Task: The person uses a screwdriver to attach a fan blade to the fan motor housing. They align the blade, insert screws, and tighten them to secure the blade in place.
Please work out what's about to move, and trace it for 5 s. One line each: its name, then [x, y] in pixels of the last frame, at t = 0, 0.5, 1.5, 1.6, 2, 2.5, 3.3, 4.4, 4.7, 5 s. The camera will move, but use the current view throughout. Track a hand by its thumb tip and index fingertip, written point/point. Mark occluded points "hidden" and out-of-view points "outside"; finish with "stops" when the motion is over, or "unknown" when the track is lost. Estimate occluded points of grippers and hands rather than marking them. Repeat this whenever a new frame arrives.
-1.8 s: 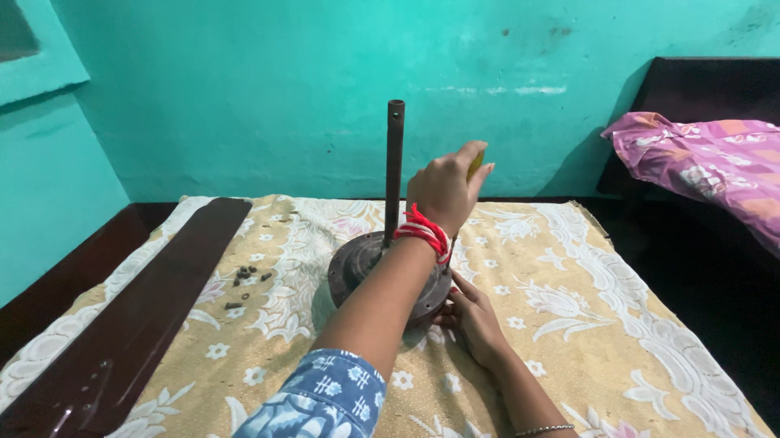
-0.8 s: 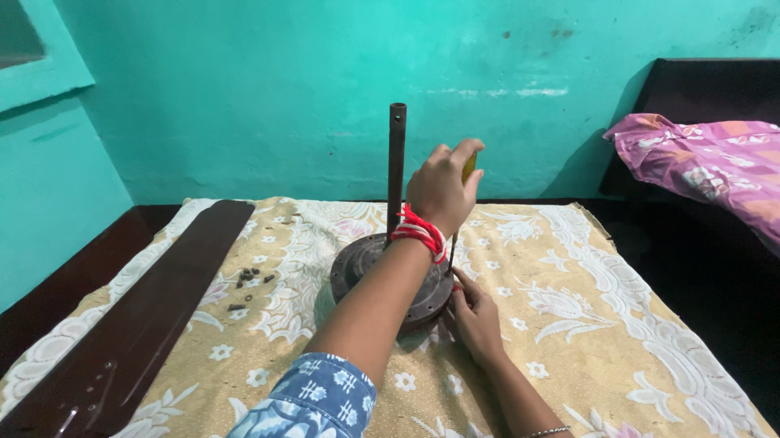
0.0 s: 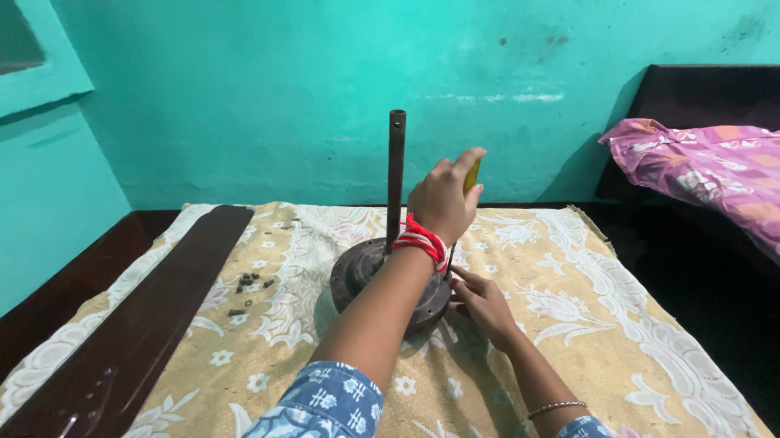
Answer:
left hand: [478, 188]/[480, 153] [487, 189]/[492, 149] [471, 185]/[479, 142] [473, 189]/[473, 153] [474, 192]/[474, 156] [473, 187]/[482, 143] [479, 189]/[477, 153] [471, 158]/[472, 139] [477, 166]/[482, 144] [479, 174]/[482, 153]

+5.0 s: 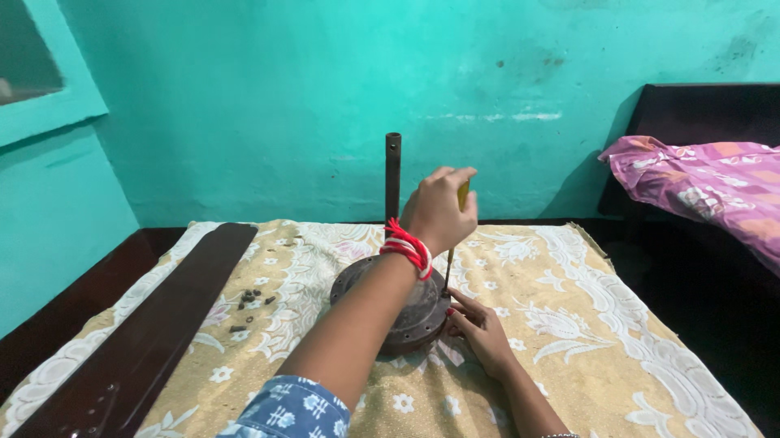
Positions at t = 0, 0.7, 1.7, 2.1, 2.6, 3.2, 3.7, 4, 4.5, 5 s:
left hand: [474, 192]/[476, 172] [470, 198]/[478, 160] [470, 206]/[470, 171] [469, 207]/[469, 172] [470, 206]/[470, 172] [469, 205]/[467, 173] [468, 205]/[470, 168] [467, 201]/[470, 166] [465, 208]/[459, 171] [459, 204]/[461, 162]

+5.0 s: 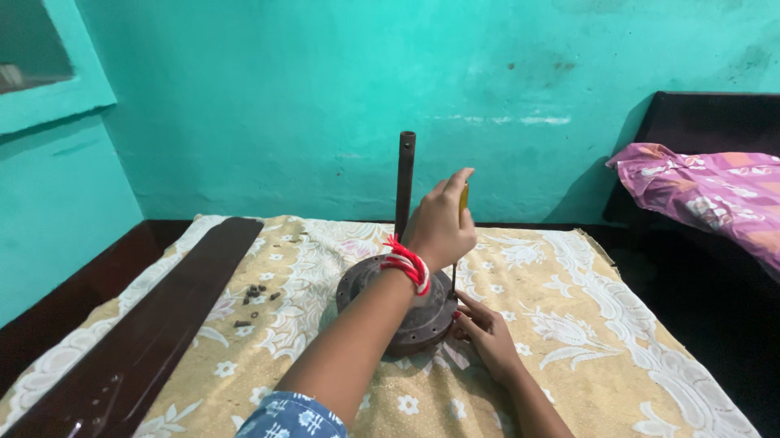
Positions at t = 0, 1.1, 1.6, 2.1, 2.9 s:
left hand: [469, 207]/[473, 165] [474, 212]/[475, 172] [478, 208]/[484, 161] [483, 204]/[473, 181] [483, 205]/[484, 169]

